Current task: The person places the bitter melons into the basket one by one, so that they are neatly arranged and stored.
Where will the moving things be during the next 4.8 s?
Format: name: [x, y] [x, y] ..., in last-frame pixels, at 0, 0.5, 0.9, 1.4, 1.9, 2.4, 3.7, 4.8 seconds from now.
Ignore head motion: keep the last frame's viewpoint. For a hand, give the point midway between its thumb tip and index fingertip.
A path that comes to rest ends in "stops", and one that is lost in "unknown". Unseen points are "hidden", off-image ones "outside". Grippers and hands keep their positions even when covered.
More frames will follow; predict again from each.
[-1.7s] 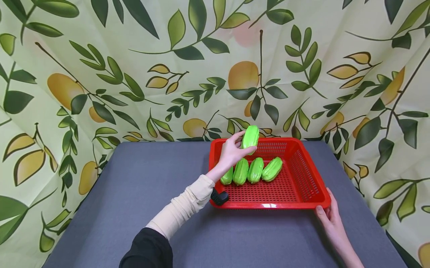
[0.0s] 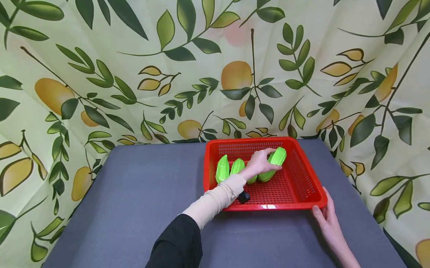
green bitter melon: [277, 159] [284, 162] [285, 164] [286, 168] [285, 173] stops
left hand: [282, 159] [289, 163] [291, 166] [293, 171] [290, 169] [292, 161] [264, 142] [213, 147]

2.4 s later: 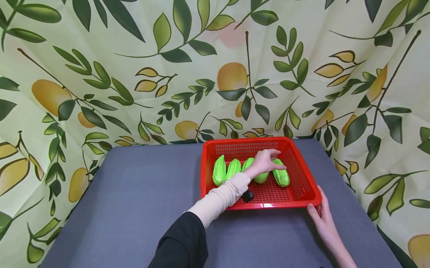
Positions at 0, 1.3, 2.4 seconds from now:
left hand: [287, 161] [259, 142] [210, 147]

